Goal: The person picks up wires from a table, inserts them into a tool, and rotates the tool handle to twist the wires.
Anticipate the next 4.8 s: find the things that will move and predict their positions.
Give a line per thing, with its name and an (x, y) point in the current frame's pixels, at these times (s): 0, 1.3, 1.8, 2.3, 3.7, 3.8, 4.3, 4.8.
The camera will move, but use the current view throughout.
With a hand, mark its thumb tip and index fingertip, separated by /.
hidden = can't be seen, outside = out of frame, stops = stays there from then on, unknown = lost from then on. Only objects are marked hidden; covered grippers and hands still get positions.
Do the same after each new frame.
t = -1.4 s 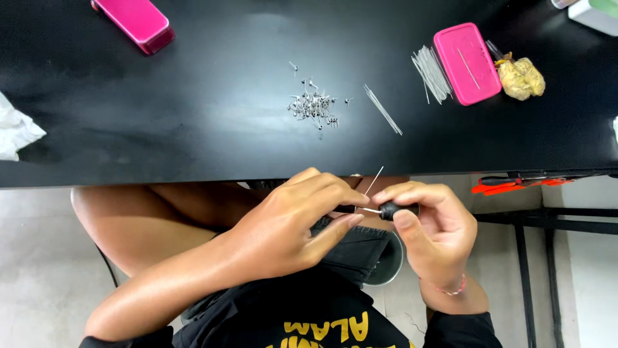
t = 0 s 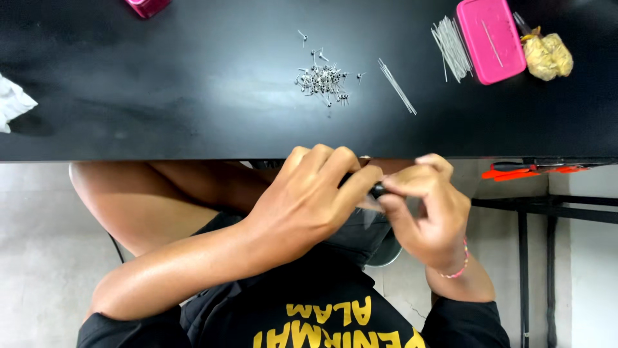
black coiling tool with metal rod: (347, 180) (348, 188) (334, 177) (351, 193) (345, 185) (346, 186) (351, 192) (342, 195)
black twisting handle: (383, 190) (382, 204) (384, 209) (382, 214) (375, 199) (380, 203) (389, 207) (396, 211)
left hand: (382, 192)/(368, 167) (358, 183)/(354, 191) (349, 180)/(349, 199) (370, 188)/(357, 195) (345, 183)/(351, 190) (349, 179)/(359, 180) (346, 174)/(354, 190) (378, 245)/(377, 219)
right hand: (378, 196)/(385, 193) (403, 223)/(369, 172) (402, 183)/(388, 150) (394, 203)/(369, 160) (373, 211)/(378, 201) (370, 207)/(383, 200) (380, 206)/(375, 179) (416, 181)/(362, 169)

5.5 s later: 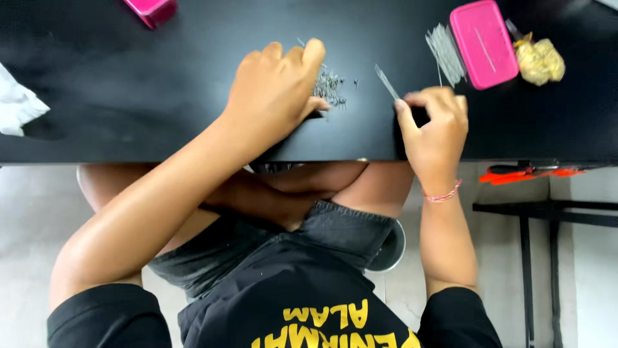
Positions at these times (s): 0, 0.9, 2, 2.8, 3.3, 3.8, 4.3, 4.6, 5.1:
black coiling tool with metal rod: (314, 114) (344, 161) (355, 198) (361, 185) (360, 185) (354, 177) (360, 186) (331, 173) (351, 189)
black twisting handle: (419, 114) hidden hidden (413, 192) (390, 197) (390, 188) (381, 194) (384, 203) (378, 207)
thin metal wire: hidden (389, 171) (387, 217) (395, 158) (384, 184) (373, 208) (384, 161) hidden hidden
left hand: (325, 114)/(304, 74) (346, 163)/(343, 157) (368, 212)/(382, 198) (372, 197)/(388, 181) (368, 189)/(375, 182) (370, 177)/(366, 173) (354, 179)/(371, 174) (355, 174)/(349, 193) (379, 188)/(359, 182)
right hand: (394, 103)/(406, 96) (425, 173)/(418, 185) (413, 221)/(409, 221) (409, 191)/(411, 189) (399, 176)/(398, 190) (416, 208)/(375, 160) (372, 199)/(384, 198) (398, 175)/(377, 157) (391, 197)/(365, 157)

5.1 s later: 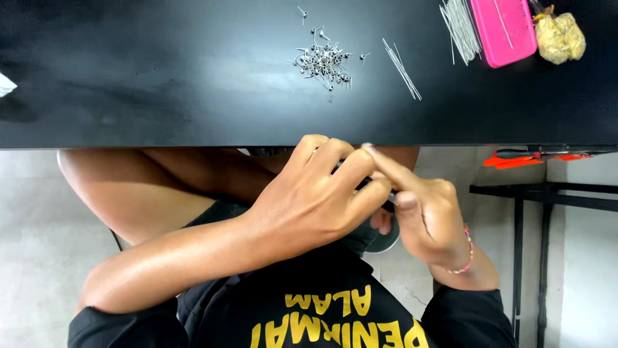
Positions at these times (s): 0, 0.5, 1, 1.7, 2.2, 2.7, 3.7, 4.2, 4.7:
black coiling tool with metal rod: (361, 183) (360, 182) (359, 181) (331, 163) (356, 179) (349, 173) (348, 181) (322, 150) (302, 63)
black twisting handle: (390, 202) (388, 193) (396, 197) (392, 189) (395, 196) (387, 194) (401, 195) (446, 125) (423, 94)
left hand: (393, 182)/(371, 176) (380, 178)/(349, 191) (356, 163)/(359, 181) (380, 181)/(350, 190) (353, 162)/(356, 180) (360, 176)/(363, 176) (395, 211)/(386, 201) (343, 153)/(343, 133) (323, 80)/(287, 47)
right hand: (406, 193)/(375, 145) (394, 188)/(416, 151) (382, 193)/(385, 164) (402, 190)/(429, 144) (380, 192)/(386, 163) (379, 202)/(390, 170) (427, 160)/(372, 141) (448, 131)/(459, 110) (414, 80)/(415, 87)

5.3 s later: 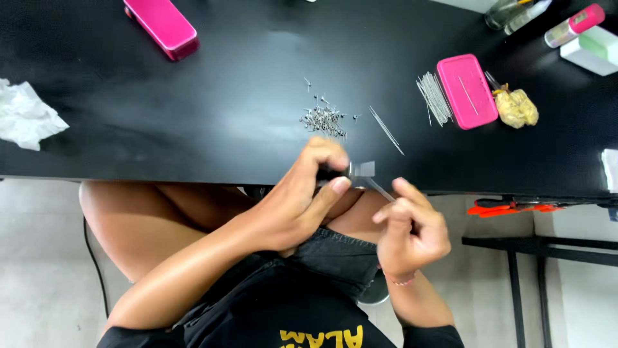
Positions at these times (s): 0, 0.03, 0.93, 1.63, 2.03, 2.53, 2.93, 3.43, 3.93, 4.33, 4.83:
black coiling tool with metal rod: (332, 174) (331, 180) (345, 228) (360, 210) (355, 213) (356, 219) (355, 211) (343, 204) (355, 219) stops
black twisting handle: (413, 227) (416, 229) hidden (406, 216) (402, 220) (382, 229) (386, 222) (373, 221) (383, 240) (380, 237) (377, 228)
thin metal wire: (381, 190) (384, 190) (377, 248) (387, 184) (382, 186) (372, 221) (363, 250) hidden hidden hidden hidden
left hand: (342, 182)/(346, 171) (340, 184)/(341, 169) (357, 234)/(358, 224) (363, 217)/(379, 202) (362, 223)/(372, 207) (358, 223)/(368, 218) (358, 200)/(368, 203) (362, 210)/(364, 208) (362, 206)/(379, 213) (359, 205)/(373, 207) (351, 206)/(349, 221)
right hand: (387, 207)/(388, 206) (390, 210)/(390, 208) (394, 259)/(391, 251) (405, 225)/(409, 202) (400, 224)/(403, 218) (391, 206)/(396, 232) (410, 224)/(357, 218) (368, 226)/(385, 218) (392, 212)/(368, 205) (388, 231)/(375, 192) (382, 229)/(397, 201)

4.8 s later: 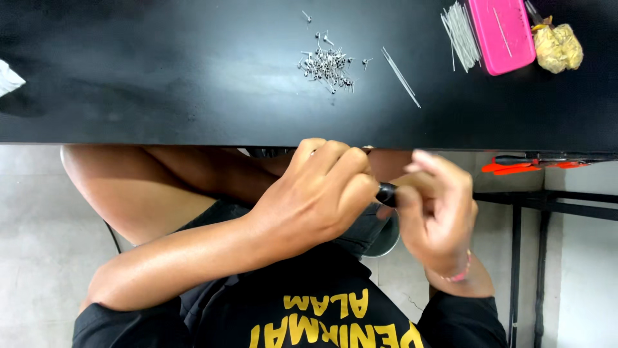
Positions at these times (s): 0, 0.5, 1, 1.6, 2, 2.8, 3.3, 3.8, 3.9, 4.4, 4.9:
black coiling tool with metal rod: (362, 187) (362, 186) (361, 185) (361, 183) (351, 175) (364, 180) (374, 184) (324, 94) (317, 98) (329, 130) (348, 181)
black twisting handle: (388, 194) (402, 202) (390, 196) (399, 201) (392, 196) (393, 203) (401, 193) (426, 98) (426, 98) (400, 150) (399, 211)
thin metal wire: hidden hidden hidden hidden hidden hidden hidden hidden hidden (368, 130) (394, 189)
left hand: (358, 172)/(355, 190) (361, 170)/(361, 187) (369, 177)/(374, 174) (363, 169)/(366, 183) (363, 181)/(376, 180) (374, 175)/(392, 168) (374, 194)/(372, 192) (331, 117)/(322, 93) (332, 91)/(306, 52) (359, 115)/(363, 82) (344, 180)/(342, 178)
right hand: (393, 196)/(414, 163) (388, 199)/(385, 175) (375, 203)/(387, 196) (387, 202)/(390, 170) (383, 209)/(386, 168) (401, 189)/(395, 153) (413, 193)/(389, 149) (411, 94)/(415, 74) (405, 89)/(421, 76) (376, 127)/(379, 139) (427, 199)/(419, 202)

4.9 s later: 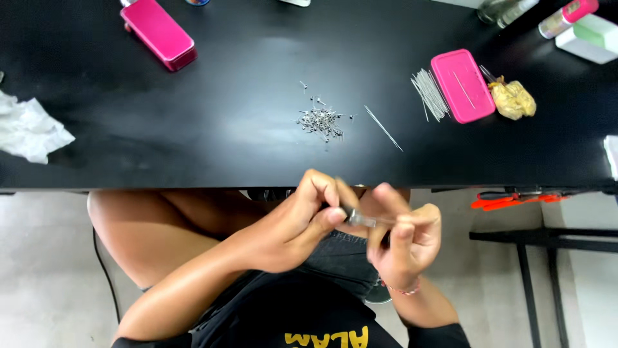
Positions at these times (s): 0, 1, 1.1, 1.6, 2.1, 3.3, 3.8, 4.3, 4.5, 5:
black coiling tool with metal rod: (340, 211) (346, 239) (349, 226) (348, 217) (359, 223) hidden (340, 216) (342, 220) (343, 221) (346, 225)
black twisting handle: (386, 238) hidden hidden (398, 220) (383, 224) (370, 223) (383, 235) (369, 229) (374, 235) (377, 237)
thin metal wire: (380, 219) (375, 252) (374, 232) (375, 191) (369, 187) hidden (350, 258) hidden hidden hidden
left hand: (337, 210)/(335, 208) (354, 248)/(378, 248) (355, 244)/(376, 240) (358, 230)/(369, 213) (357, 230)/(369, 217) (357, 214)/(353, 211) (346, 206)/(351, 217) (342, 205)/(348, 212) (348, 213)/(337, 231) (352, 212)/(363, 215)
right hand: (407, 226)/(402, 230) (395, 254)/(395, 253) (403, 228)/(401, 242) (396, 224)/(400, 213) (368, 235)/(391, 213) (368, 225)/(383, 206) (373, 234)/(368, 211) (364, 238)/(375, 236) (389, 220)/(392, 189) (371, 236)/(365, 200)

